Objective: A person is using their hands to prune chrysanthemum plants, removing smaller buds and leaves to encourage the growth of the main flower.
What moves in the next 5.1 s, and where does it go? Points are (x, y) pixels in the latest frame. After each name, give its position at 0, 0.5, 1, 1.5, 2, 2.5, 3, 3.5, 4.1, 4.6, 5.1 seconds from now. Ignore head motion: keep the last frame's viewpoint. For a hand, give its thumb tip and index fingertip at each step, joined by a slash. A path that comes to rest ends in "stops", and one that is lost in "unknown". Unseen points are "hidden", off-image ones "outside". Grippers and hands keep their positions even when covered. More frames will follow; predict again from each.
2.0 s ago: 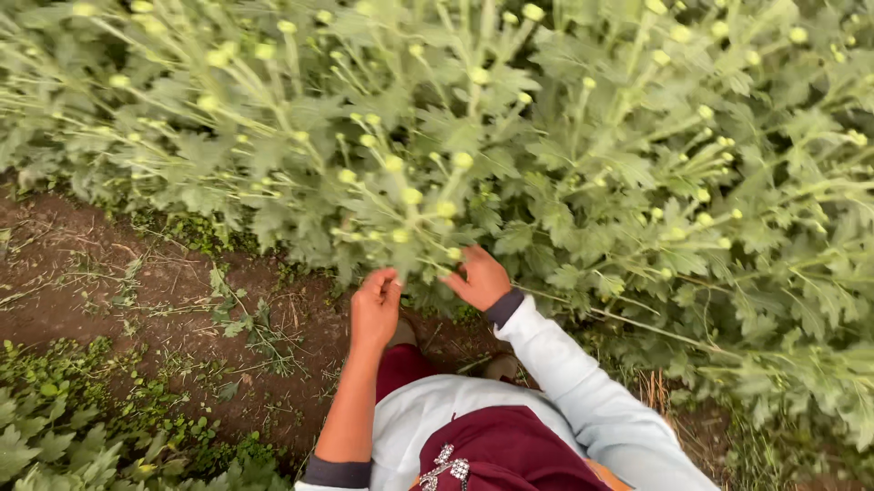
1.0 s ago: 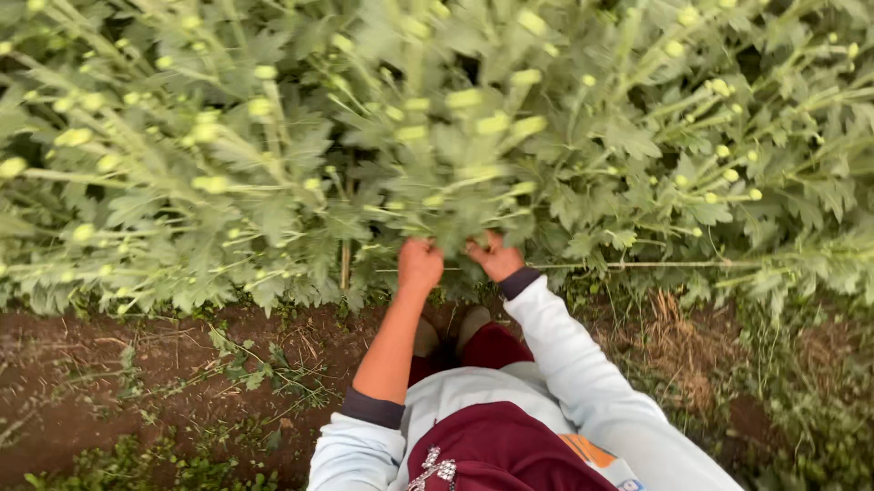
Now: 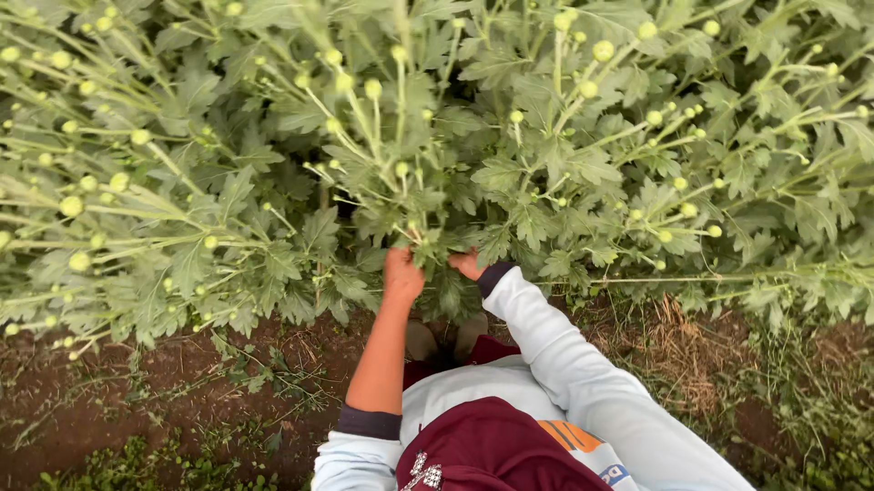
chrysanthemum stem with buds: (389, 184) (342, 188) (326, 189) (303, 196) (315, 199) (315, 201) (310, 212) (306, 213) (407, 203) (419, 189) (419, 225)
left hand: (408, 251)/(418, 250) (393, 246)/(392, 236) (385, 241)/(389, 232) (350, 252)/(368, 237) (363, 247)/(379, 236) (368, 248)/(382, 233) (359, 258)/(371, 239) (373, 263)/(378, 251) (404, 265)/(401, 257) (413, 258)/(411, 255) (404, 269)/(405, 290)
right hand: (468, 227)/(447, 227) (472, 298)/(468, 297) (442, 294)/(457, 284) (457, 288)/(470, 289) (440, 288)/(443, 278) (441, 288)/(448, 295) (426, 281)/(427, 265) (452, 261)/(451, 263) (453, 260)/(444, 266) (465, 254)/(450, 266) (460, 336)/(462, 328)

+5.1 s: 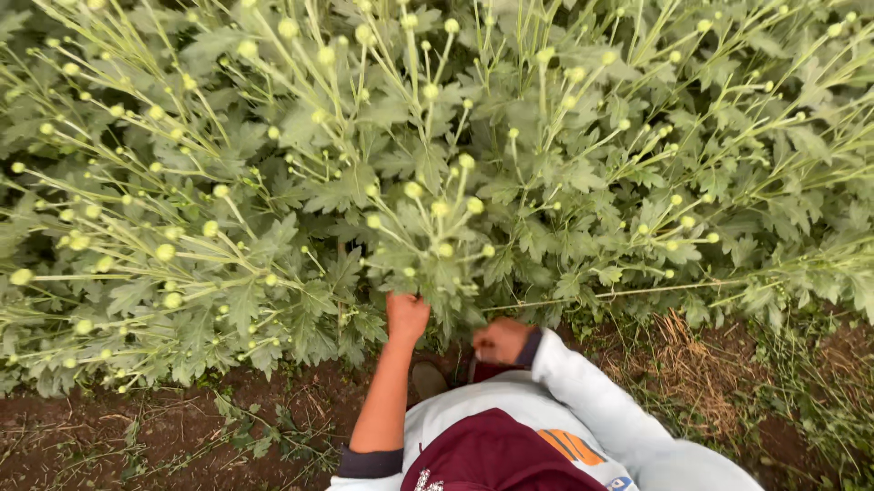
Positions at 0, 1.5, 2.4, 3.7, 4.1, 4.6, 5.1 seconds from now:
chrysanthemum stem with buds: (432, 256) (505, 275) (501, 262) (507, 268) (503, 263) (535, 281) (544, 237)
left hand: (421, 299)/(423, 320) (464, 315)/(458, 305) (466, 314)/(449, 291) (468, 323)/(463, 328) (458, 316)/(456, 310) (457, 311)/(460, 296) (447, 311)/(452, 301)
right hand: (479, 363)/(479, 356) (544, 342)/(555, 323) (466, 322)/(474, 329) (485, 336)/(492, 335) (473, 385)/(460, 359) (431, 362)/(428, 357) (451, 305)/(439, 302)

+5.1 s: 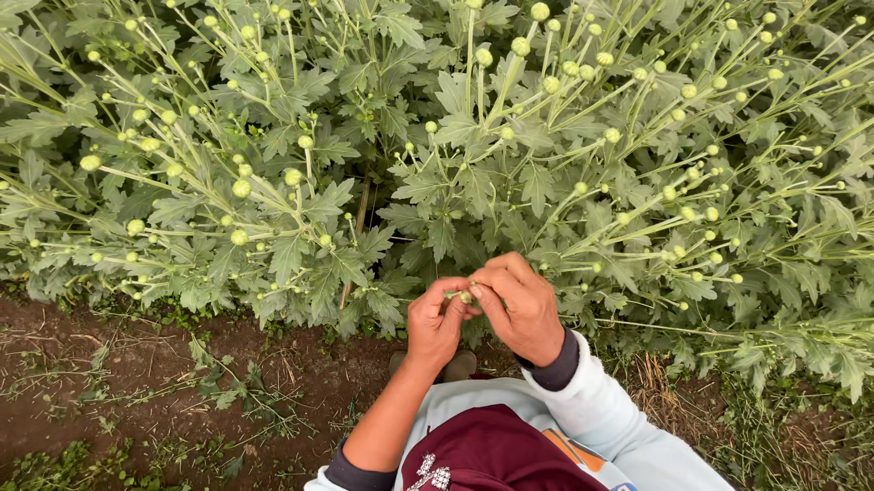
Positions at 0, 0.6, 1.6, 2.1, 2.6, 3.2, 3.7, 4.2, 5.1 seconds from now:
chrysanthemum stem with buds: (580, 248) (586, 242) (478, 282) (429, 355) (480, 338) (462, 326) (460, 357) (463, 355) (441, 293)
left hand: (467, 300)/(473, 292) (474, 300)/(483, 297) (426, 300)/(404, 259) (401, 304)/(424, 296) (422, 326)/(457, 307) (439, 306)/(467, 301) (449, 314)/(446, 332) (471, 314)/(470, 314) (422, 278)/(429, 271)
right hand: (481, 292)/(469, 287) (490, 319)/(486, 322) (460, 315)/(463, 287) (490, 318)/(497, 307) (508, 294)/(521, 311) (507, 290)/(505, 302) (466, 289)/(466, 300) (478, 305)/(471, 293) (475, 312)/(469, 297)

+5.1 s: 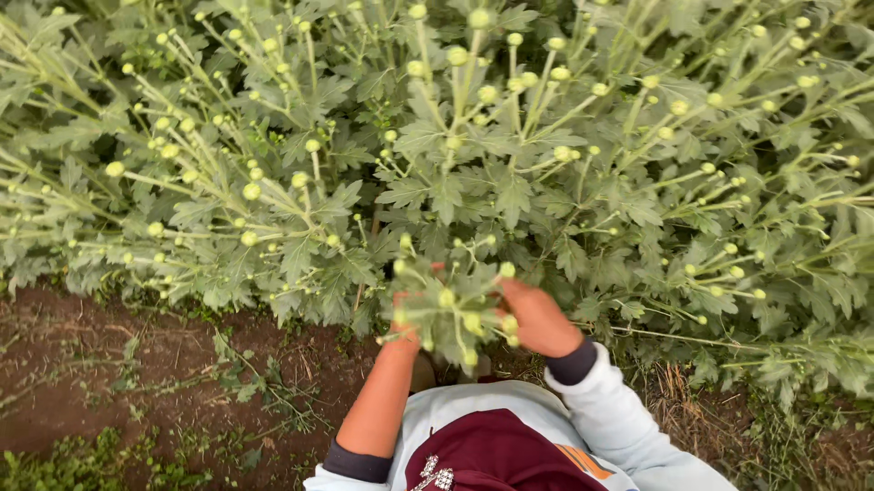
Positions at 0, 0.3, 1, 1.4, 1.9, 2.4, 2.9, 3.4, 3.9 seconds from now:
chrysanthemum stem with buds: (451, 303) (404, 283) (391, 254) stops
chrysanthemum stem with buds: (519, 153) (519, 153) (519, 153) (469, 170) (447, 169) (435, 169) (462, 190) (410, 178) (429, 174)
left hand: (435, 283)/(442, 276) (394, 287)/(394, 286) (468, 244)/(447, 230) (476, 248)/(451, 227) (454, 233)/(444, 241) (448, 244)/(441, 235) (465, 240)/(447, 230) (412, 268)/(412, 261) (443, 274)/(446, 257)
right hand: (486, 319)/(481, 304) (450, 312)/(458, 281) (508, 255)/(516, 237) (478, 255)/(482, 249) (490, 234)/(492, 243) (484, 253)/(481, 250) (475, 255)/(481, 248) (478, 252)/(480, 249) (499, 242)/(499, 230)

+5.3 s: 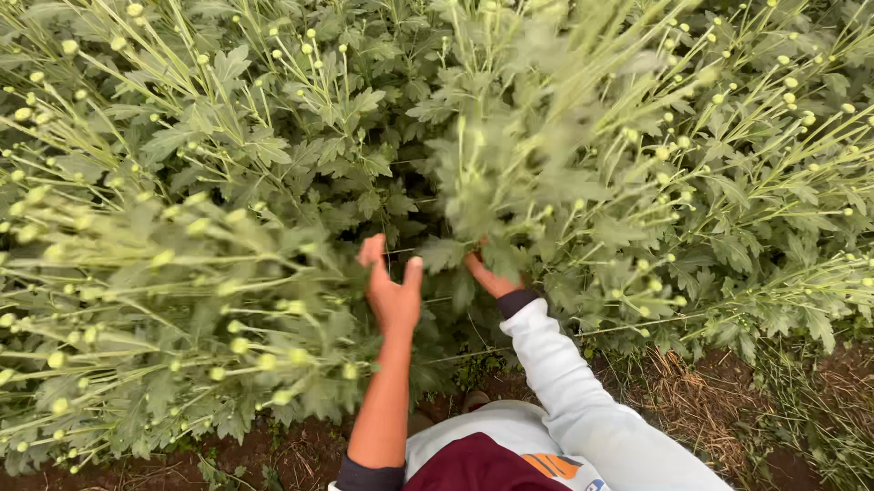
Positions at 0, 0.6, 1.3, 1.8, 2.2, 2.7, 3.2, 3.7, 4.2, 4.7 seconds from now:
tall chrysanthemum stem with buds: hidden (340, 226) (306, 240) (330, 245) (341, 212) (397, 195) (350, 193) (327, 194) (338, 207) (317, 189)
left hand: (418, 270)/(384, 248) (427, 281)/(434, 295) (433, 274)/(411, 276) (425, 296)/(420, 290) (428, 276)/(424, 275) (448, 267)/(442, 289) (433, 278)/(429, 281) (421, 270)/(419, 275) (422, 277)/(417, 275) (413, 242)/(407, 246)
right hand: (475, 263)/(467, 255) (490, 256)/(480, 253) (476, 264)/(475, 255) (472, 263)/(467, 253) (478, 276)/(478, 265) (453, 295)/(463, 287) (466, 295)/(476, 296) (497, 273)/(490, 267) (468, 278)/(469, 276) (479, 263)/(487, 256)

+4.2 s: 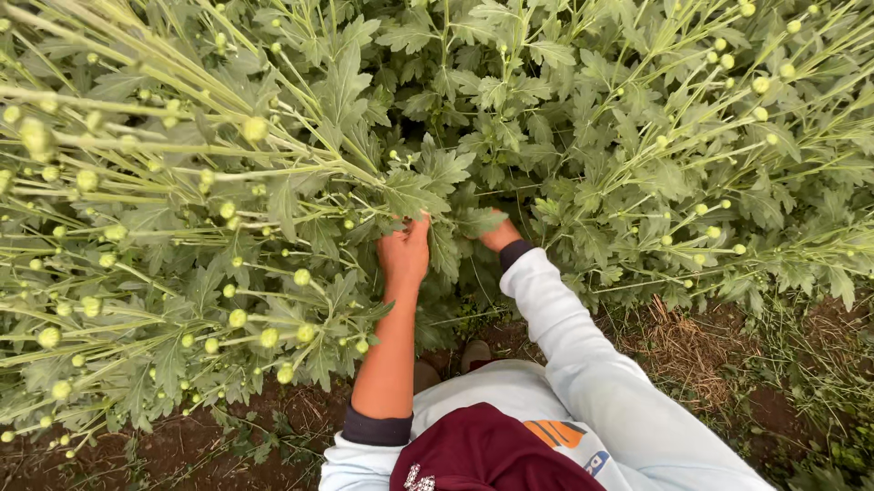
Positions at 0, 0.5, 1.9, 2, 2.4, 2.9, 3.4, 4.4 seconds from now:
tall chrysanthemum stem with buds: (328, 161) (303, 141) (304, 151) (307, 155) (299, 160) (309, 161) (423, 134) (487, 140)
left hand: (424, 237)/(419, 235) (415, 200)/(407, 204) (413, 203)/(400, 197) (416, 203)/(403, 198) (413, 205)/(405, 204) (420, 209)/(410, 203) (439, 229)/(429, 214) (450, 246)/(437, 230)
right hand: (472, 235)/(473, 233) (482, 218)/(491, 210) (477, 234)/(474, 216) (480, 235)/(480, 214) (475, 229)/(476, 225) (479, 232)/(483, 233) (498, 302)/(496, 299) (499, 239)/(502, 235)

